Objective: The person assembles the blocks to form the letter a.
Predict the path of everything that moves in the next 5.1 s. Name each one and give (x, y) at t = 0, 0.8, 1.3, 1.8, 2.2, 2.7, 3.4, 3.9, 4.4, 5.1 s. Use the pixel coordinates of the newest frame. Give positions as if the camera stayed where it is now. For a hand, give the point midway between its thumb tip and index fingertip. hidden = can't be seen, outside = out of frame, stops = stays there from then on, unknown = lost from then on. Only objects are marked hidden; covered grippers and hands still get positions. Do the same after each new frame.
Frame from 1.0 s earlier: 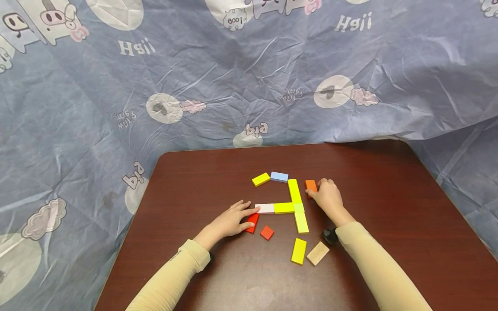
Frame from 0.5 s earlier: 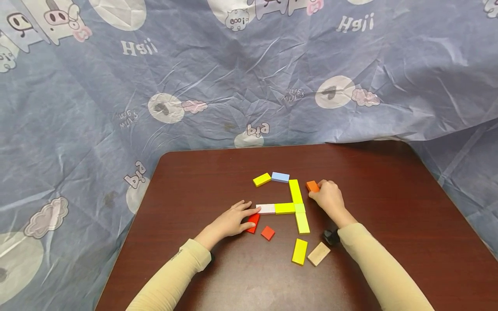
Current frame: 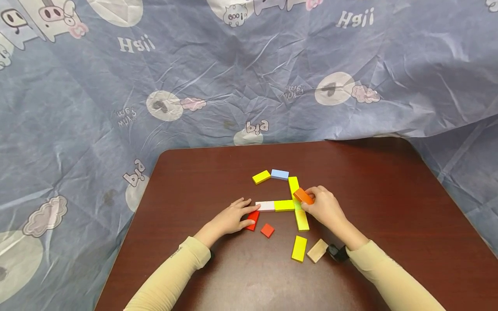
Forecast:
orange rectangular block: (303, 197) (281, 239) (278, 247) (278, 248) (278, 248) (278, 248) (278, 248) (279, 248) (272, 250) (259, 241)
right hand: (311, 200) (288, 242) (285, 250) (301, 216) (306, 210) stops

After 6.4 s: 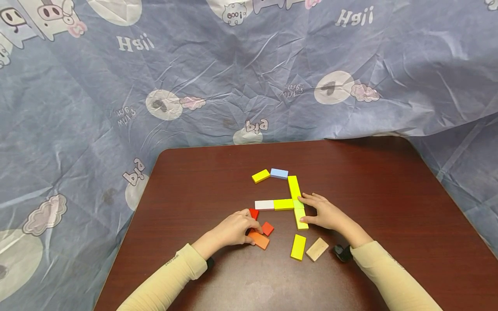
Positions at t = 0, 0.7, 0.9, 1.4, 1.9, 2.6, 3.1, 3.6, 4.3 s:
yellow rectangular block: (298, 247) (298, 247) (298, 247) (298, 247) (298, 247) (297, 248) (286, 247) (280, 246) (280, 244)
left hand: (264, 240) (262, 227) (262, 220) (261, 221) unknown
right hand: (305, 209) (305, 209) (305, 210) (305, 210) (306, 206) (300, 248) (290, 250) (284, 248) (285, 247)

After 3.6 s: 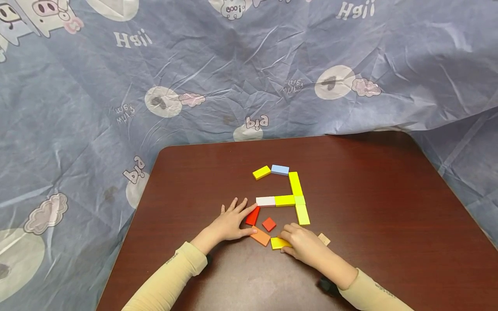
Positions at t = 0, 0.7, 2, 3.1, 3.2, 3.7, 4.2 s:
small red square block: (269, 225) (269, 225) (269, 225) (297, 229) stops
right hand: (286, 245) (287, 244) (272, 227) (301, 230) stops

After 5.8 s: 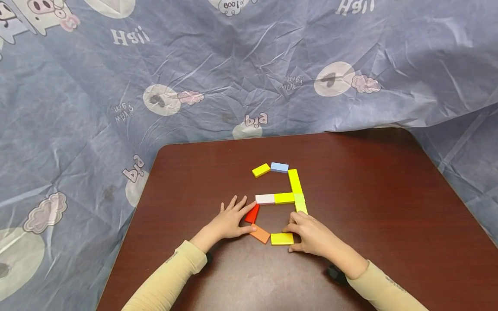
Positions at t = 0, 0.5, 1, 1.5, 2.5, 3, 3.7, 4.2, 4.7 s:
plain wooden block: (316, 248) (316, 248) (316, 248) (316, 248) (316, 245) (316, 238) (312, 233) (308, 232) hidden
right hand: (292, 242) (292, 241) (290, 240) (303, 235) (319, 247) (320, 243) (315, 237) (305, 229) (299, 228)

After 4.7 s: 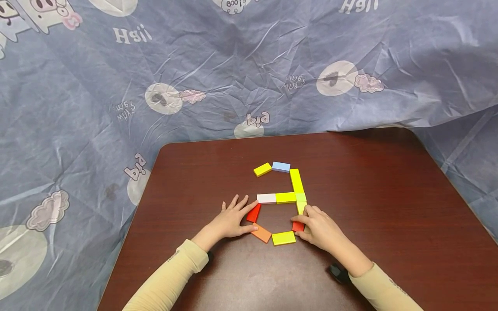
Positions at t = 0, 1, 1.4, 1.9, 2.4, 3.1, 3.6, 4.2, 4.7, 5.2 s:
right hand: (301, 227) (302, 230) (302, 230) (301, 230) (300, 230) (292, 240) (292, 241) (305, 231) (322, 238) (324, 236)

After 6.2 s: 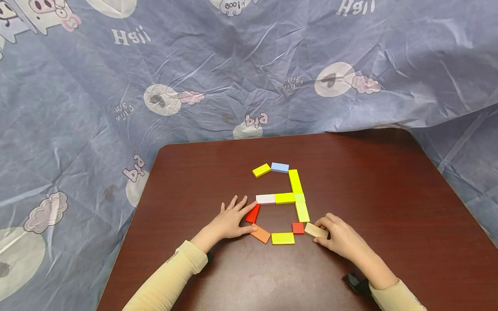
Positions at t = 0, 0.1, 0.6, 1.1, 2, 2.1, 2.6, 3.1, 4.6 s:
right hand: (321, 235) (320, 232) (300, 228) (300, 230) (292, 238) (291, 240) (292, 240) (291, 240) (301, 201)

